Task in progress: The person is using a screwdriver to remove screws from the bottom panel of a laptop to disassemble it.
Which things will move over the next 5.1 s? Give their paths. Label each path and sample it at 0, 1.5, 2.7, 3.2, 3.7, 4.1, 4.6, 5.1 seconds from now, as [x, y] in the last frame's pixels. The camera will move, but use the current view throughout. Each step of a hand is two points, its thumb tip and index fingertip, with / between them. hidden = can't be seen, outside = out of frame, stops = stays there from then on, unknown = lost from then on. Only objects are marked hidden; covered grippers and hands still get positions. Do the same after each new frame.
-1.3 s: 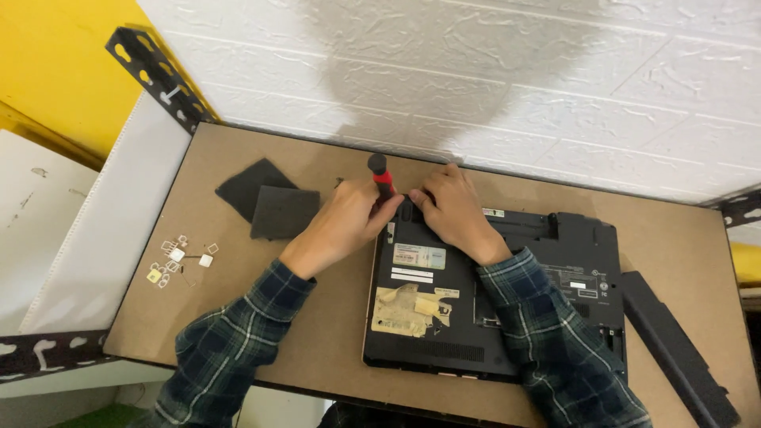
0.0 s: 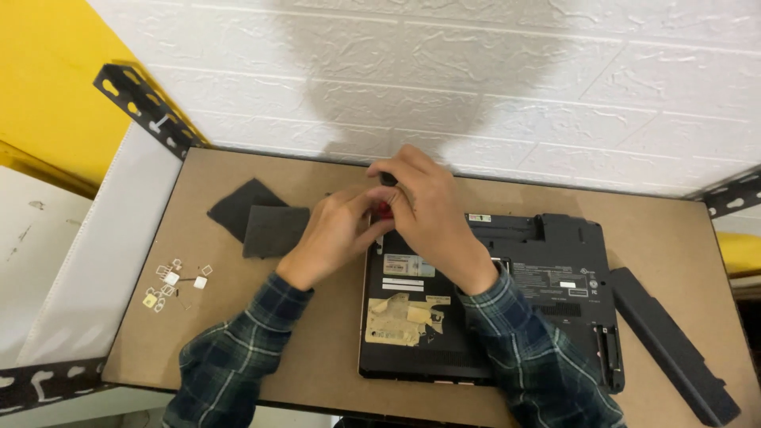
red and black screwdriver: [384, 207] [375, 201] [387, 195] [383, 200] [386, 198] [387, 200] [386, 201] [365, 186]
left hand: [399, 222]/[391, 207] [395, 215]/[377, 200] [401, 214]/[401, 199] [396, 230]/[408, 196] [394, 210]/[403, 191] [401, 211]/[410, 201] [399, 219]/[386, 207] [385, 208]/[383, 191]
right hand: [371, 186]/[366, 173] [359, 203]/[369, 189] [378, 194]/[364, 159] [380, 186]/[373, 186] [385, 190]/[365, 164] [380, 193]/[362, 155] [374, 198]/[362, 159] [391, 192]/[387, 152]

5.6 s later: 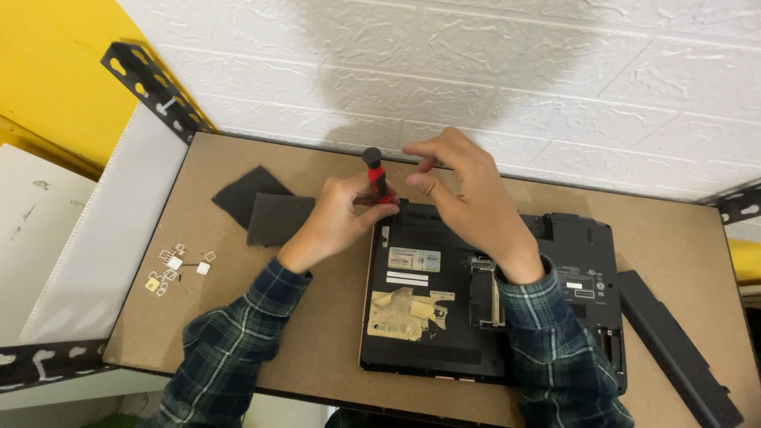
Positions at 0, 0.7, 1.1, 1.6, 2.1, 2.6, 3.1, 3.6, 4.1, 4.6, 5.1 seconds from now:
red and black screwdriver: [380, 185] [385, 196] [393, 190] [398, 189] [397, 186] [396, 188] [402, 189] [401, 187] [397, 185] [371, 171] [336, 152]
left hand: [396, 208]/[398, 191] [409, 223]/[397, 202] [408, 204]/[401, 193] [408, 204]/[403, 190] [410, 204]/[392, 195] [413, 210]/[397, 195] [417, 212]/[406, 191] [415, 206]/[419, 199] [410, 209]/[404, 194] [395, 194]/[390, 178] [365, 171]/[358, 158]
right hand: [403, 179]/[398, 151] [386, 183]/[371, 181] [373, 187]/[381, 160] [378, 184]/[380, 160] [389, 178]/[382, 141] [393, 177]/[386, 145] [403, 176]/[383, 139] [399, 179]/[382, 138] [405, 172]/[391, 130] [423, 157]/[416, 139] [376, 211]/[370, 190]

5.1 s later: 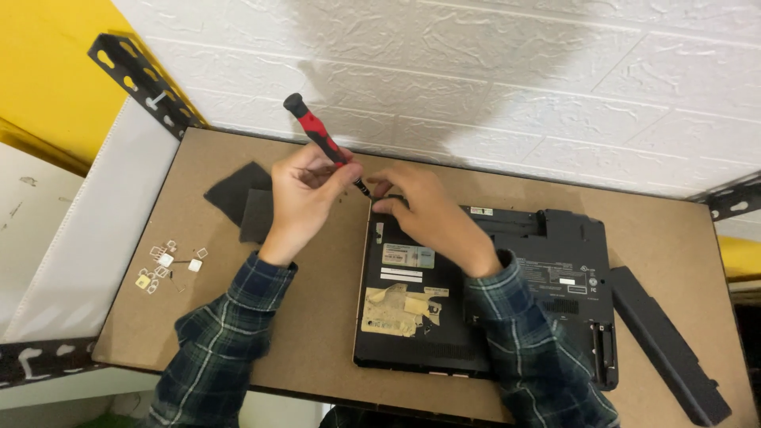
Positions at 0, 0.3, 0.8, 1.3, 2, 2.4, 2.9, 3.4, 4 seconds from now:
red and black screwdriver: [329, 146] [320, 144] [297, 134] [304, 140] [290, 144] [288, 134] [242, 124] stops
tiny black screw: [371, 199] [359, 195] [340, 189] [349, 193] [356, 177] [314, 297] hidden hidden hidden
left hand: [359, 166]/[352, 153] [354, 165]/[342, 151] [327, 150]/[317, 142] [335, 156]/[323, 145] [324, 156]/[315, 141] [309, 142]/[318, 138] [256, 122]/[266, 124] stops
right hand: [370, 206]/[364, 185] [363, 196]/[348, 172] [346, 190]/[335, 177] [351, 191]/[341, 183] [365, 175]/[357, 148] [344, 177]/[350, 139] [327, 290]/[317, 286] [322, 284]/[318, 283] [324, 198]/[320, 197]

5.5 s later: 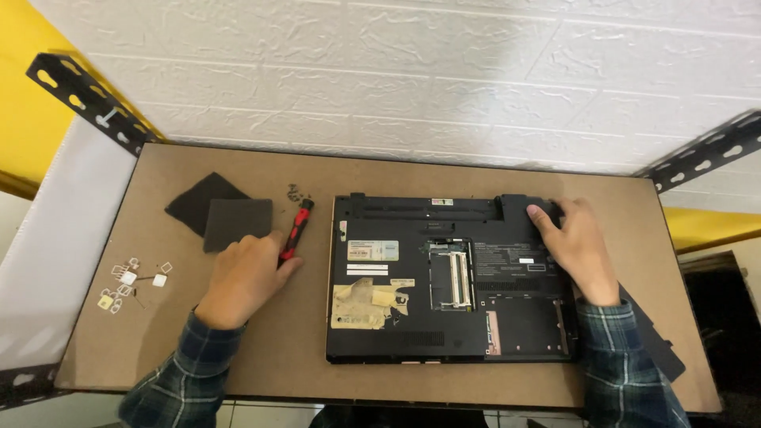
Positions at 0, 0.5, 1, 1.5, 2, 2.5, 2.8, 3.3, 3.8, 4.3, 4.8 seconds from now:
red and black screwdriver: [294, 237] [326, 251] stops
left hand: [294, 264]/[277, 255] [367, 238]/[330, 222] [369, 242]/[335, 216] [353, 227]/[342, 209] [353, 235]/[343, 205] [381, 266]/[341, 228] [378, 284]/[346, 238] [389, 278]/[346, 243] [370, 216]/[344, 196] [346, 210]/[357, 194] [353, 261]/[332, 233]
right hand: [529, 205]/[547, 204] [543, 207]/[558, 198] [546, 209]/[562, 195] [536, 208]/[565, 194] [543, 228]/[561, 247] [547, 266]/[542, 261] [540, 261]/[581, 253] [546, 263]/[559, 264] [542, 274]/[570, 259] [540, 272]/[569, 260] [546, 301]/[559, 286]

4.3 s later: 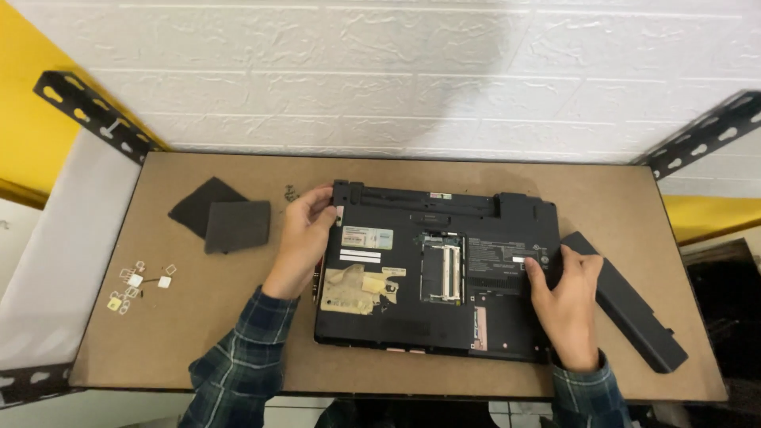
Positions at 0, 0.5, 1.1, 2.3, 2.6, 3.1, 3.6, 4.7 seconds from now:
left hand: [335, 207]/[345, 191] [343, 256]/[324, 230] [339, 260]/[341, 243] [345, 266]/[335, 247] [346, 262]/[332, 247] [340, 260]/[333, 238] [345, 250]/[348, 228] [360, 343]/[314, 294]
right hand: [530, 261]/[560, 249] [537, 290]/[551, 274] [534, 281]/[546, 297] [542, 280]/[557, 301] [538, 284]/[569, 280] [538, 287]/[571, 277] [524, 295]/[548, 268] [479, 302]/[471, 280]

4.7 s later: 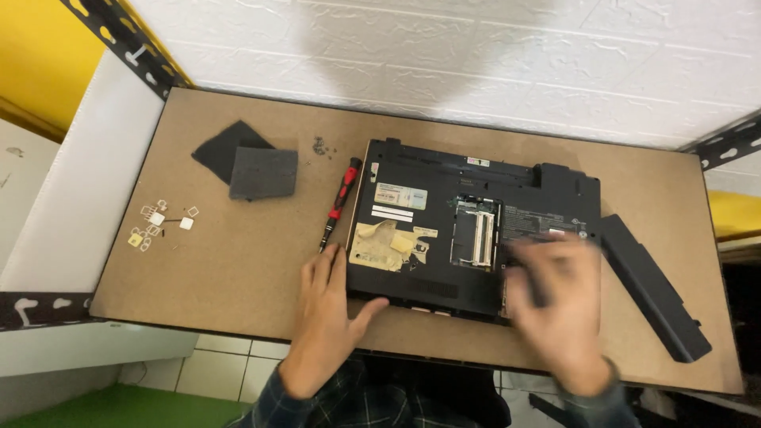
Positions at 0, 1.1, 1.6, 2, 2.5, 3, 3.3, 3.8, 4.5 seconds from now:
left hand: [387, 300]/[343, 247] [363, 269]/[344, 237] [366, 256]/[359, 245] [364, 247]/[356, 252] [363, 204]/[359, 208] [386, 202]/[361, 195] [406, 176]/[367, 139] [400, 159]/[390, 136] [387, 150]/[372, 129]
right hand: [518, 270]/[513, 247] [576, 284]/[602, 280] [585, 288]/[594, 282] [581, 283]/[589, 284] [588, 279]/[592, 280] [579, 282]/[600, 300] [578, 274]/[626, 255] [580, 273]/[595, 272] [581, 271]/[598, 266]

